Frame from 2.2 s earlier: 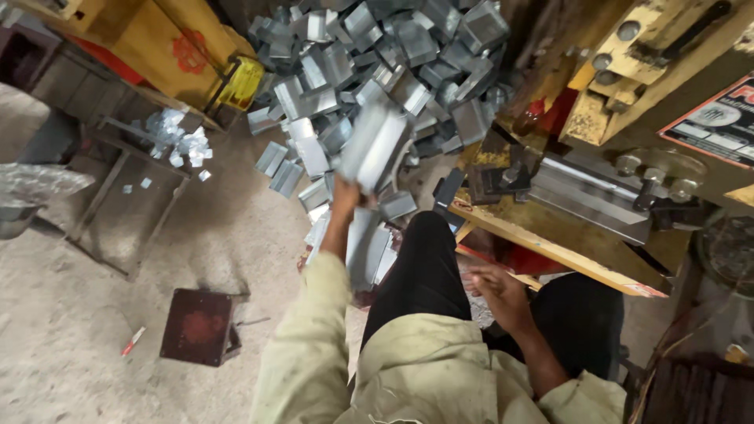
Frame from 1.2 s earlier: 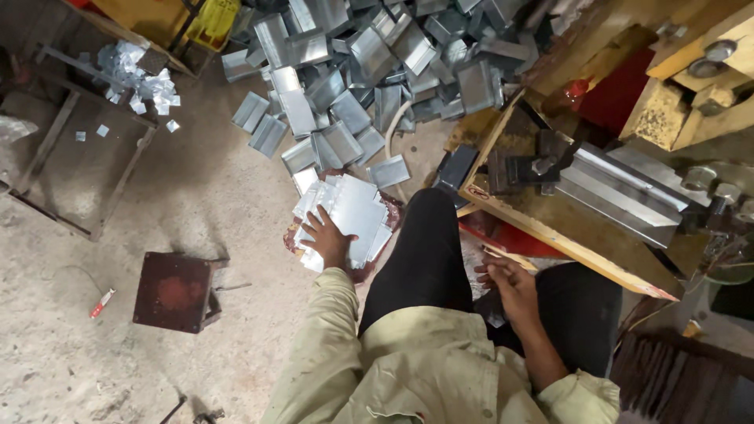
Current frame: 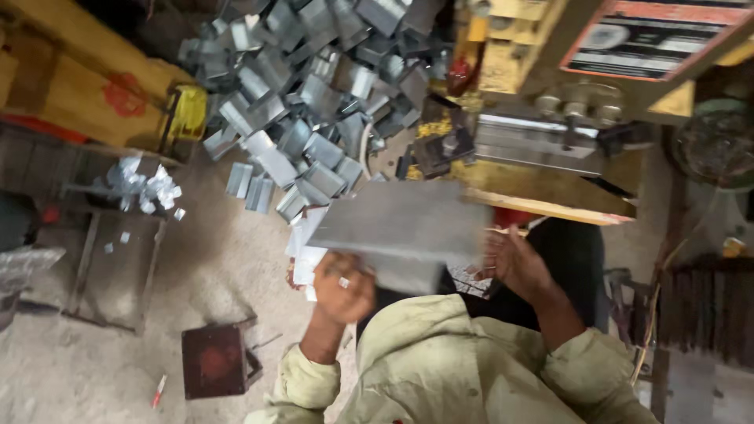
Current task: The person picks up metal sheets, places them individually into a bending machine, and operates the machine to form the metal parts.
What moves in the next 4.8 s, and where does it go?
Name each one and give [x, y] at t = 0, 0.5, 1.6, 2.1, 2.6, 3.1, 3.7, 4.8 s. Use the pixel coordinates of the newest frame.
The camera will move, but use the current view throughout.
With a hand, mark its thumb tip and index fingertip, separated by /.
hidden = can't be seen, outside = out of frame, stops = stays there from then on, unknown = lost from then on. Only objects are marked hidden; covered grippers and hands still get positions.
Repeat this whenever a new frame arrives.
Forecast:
notched metal sheet: [401, 230] [523, 216] [536, 185] [566, 191] [531, 192] [518, 187] [529, 177] [532, 167]
left hand: [372, 267]/[371, 277] [451, 220]/[449, 209] [448, 194]/[473, 206] [453, 209]/[494, 210] [496, 218]/[498, 206] [457, 209]/[460, 200] [441, 182]/[468, 197] [478, 205]/[470, 182]
right hand: [516, 225]/[484, 228] [569, 265]/[562, 235] [632, 204]/[596, 190] [596, 215]/[590, 201] [632, 231]/[625, 219] [594, 235]/[563, 231] [627, 214]/[576, 210] [535, 212]/[518, 216]

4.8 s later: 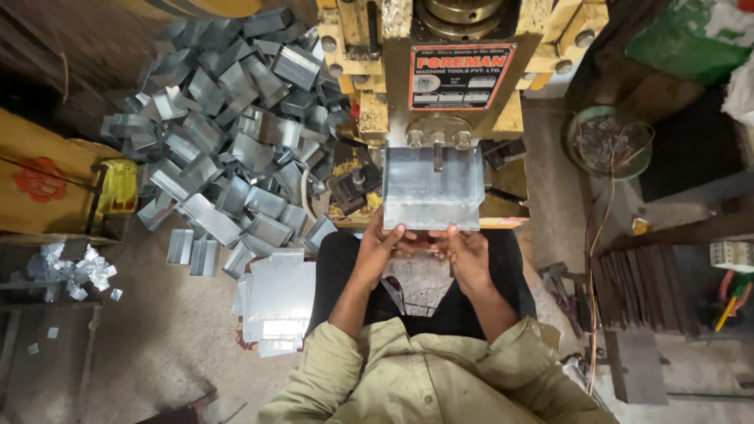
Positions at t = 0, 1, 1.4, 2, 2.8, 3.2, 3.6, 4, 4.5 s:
notched metal sheet: [432, 188] [456, 227] [433, 185] [433, 178] [384, 246] [260, 249] hidden hidden hidden
left hand: [401, 230]/[392, 210] [401, 217]/[420, 228] [413, 226]/[389, 192] [405, 204]/[382, 175] [349, 266]/[352, 270] [266, 269]/[271, 277] [269, 241]/[233, 234] [293, 304]/[243, 283] [271, 279]/[268, 283]
right hand: [452, 227]/[440, 233] [522, 200]/[484, 197] [452, 222]/[482, 184] [454, 204]/[482, 173] [422, 251]/[433, 226] [375, 284]/[367, 278] [388, 270]/[383, 269] [390, 283]/[385, 277] [389, 277]/[382, 273]

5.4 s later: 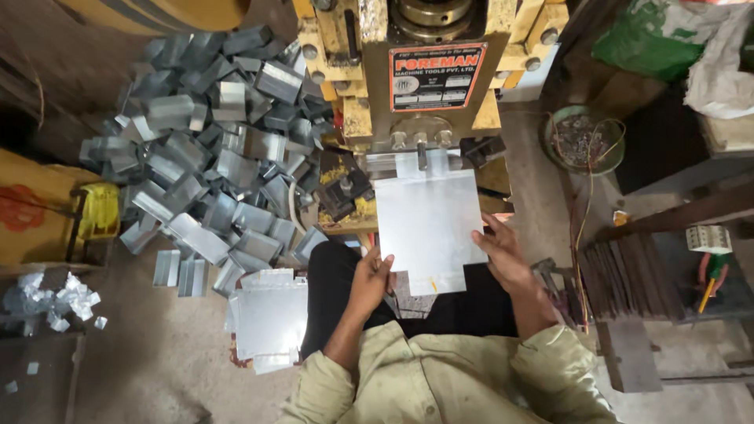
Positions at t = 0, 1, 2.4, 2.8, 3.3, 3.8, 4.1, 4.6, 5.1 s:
notched metal sheet: [429, 224] [422, 200] [423, 202] [426, 198] [427, 191] [422, 189] [419, 190] [420, 183] [439, 238]
left hand: [391, 259]/[396, 257] [354, 219]/[385, 216] [379, 237]/[382, 241] [370, 223]/[388, 229] [367, 220]/[411, 225] [384, 227]/[384, 219] [377, 232]/[380, 223] [409, 204]/[417, 222] [378, 222]/[401, 230]
right hand: [473, 238]/[475, 215] [494, 205]/[475, 192] [504, 217]/[457, 222] [512, 202]/[460, 210] [483, 186]/[466, 193] [435, 224]/[422, 234] [427, 227]/[419, 233] [461, 221]/[443, 233] [502, 211]/[463, 206]

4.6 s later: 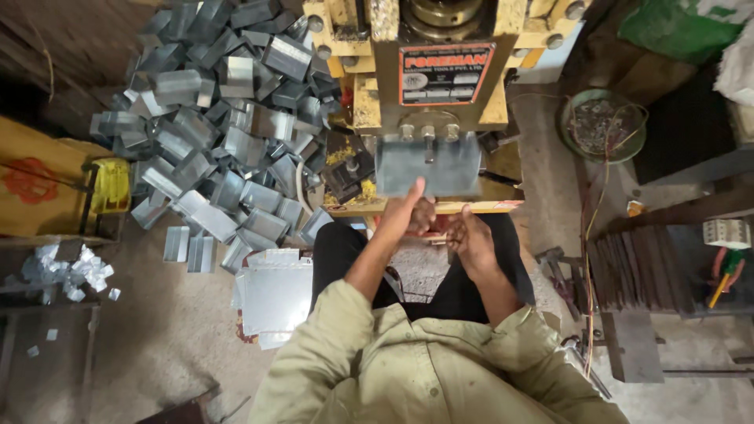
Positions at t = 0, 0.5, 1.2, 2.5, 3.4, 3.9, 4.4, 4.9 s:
notched metal sheet: [428, 166] [444, 223] [427, 159] [291, 242] hidden hidden hidden hidden
left hand: [416, 187]/[424, 206] [384, 205]/[407, 214] [392, 193]/[375, 167] [289, 268]/[294, 267] [316, 302]/[286, 268] [296, 298]/[239, 284] [292, 300]/[232, 282] [264, 280]/[253, 286]
right hand: [469, 207]/[450, 218] [511, 197]/[471, 191] [453, 186]/[477, 165] [368, 265]/[360, 256] [392, 262]/[386, 260] [397, 267]/[391, 265] [398, 265]/[393, 262] [391, 266]/[386, 263]

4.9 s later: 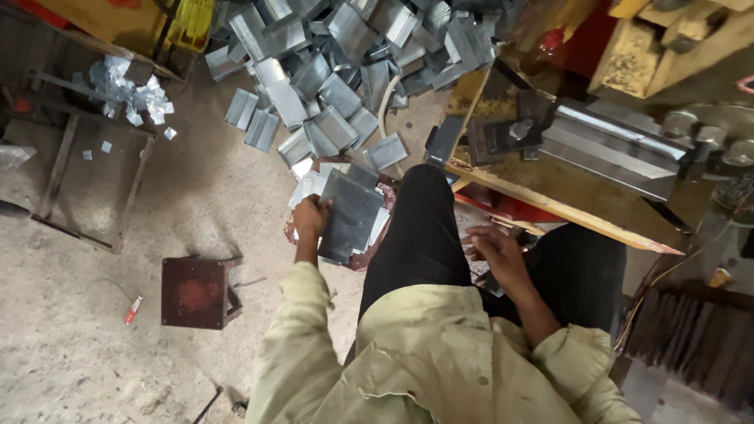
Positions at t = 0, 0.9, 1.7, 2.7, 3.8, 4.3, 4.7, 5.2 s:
notched metal sheet: [349, 216] [552, 204] [572, 183] [613, 198] [575, 174] [583, 170] [596, 172] [581, 158]
left hand: [335, 193]/[322, 193] [498, 217]/[500, 199] [509, 175]/[518, 159] [509, 215]/[541, 201] [502, 182]/[513, 190] [492, 169]/[525, 198] [531, 201]/[534, 186] [520, 184]/[522, 185]
right hand: [475, 239]/[469, 232] [597, 268]/[591, 248] [648, 239]/[638, 209] [628, 248]/[616, 230] [666, 235]/[614, 213] [676, 195]/[632, 195] [588, 234]/[559, 232] [565, 210]/[549, 206]

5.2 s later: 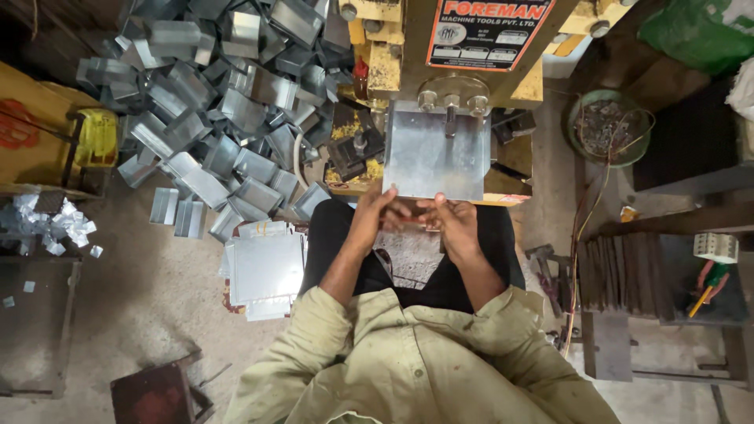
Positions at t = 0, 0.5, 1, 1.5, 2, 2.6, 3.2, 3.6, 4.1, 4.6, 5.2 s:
notched metal sheet: [437, 152] [439, 149] [449, 197] [440, 141] [444, 138] [427, 200] [257, 195] hidden hidden hidden hidden
left hand: [392, 187]/[401, 188] [436, 163]/[444, 183] [373, 174]/[401, 179] [396, 172]/[385, 140] [401, 170]/[367, 143] [365, 214]/[375, 216] [245, 213]/[256, 214] [224, 182]/[223, 174] [283, 275]/[225, 263] [307, 265]/[270, 233] [260, 274]/[206, 267]
right hand: [440, 196]/[430, 198] [465, 194]/[444, 199] [511, 192]/[491, 165] [456, 175]/[489, 141] [455, 174]/[502, 142] [468, 217]/[480, 206] [374, 263]/[366, 257] [406, 242]/[398, 242] [397, 252]/[392, 251] [392, 243]/[387, 242] [390, 239]/[385, 241]

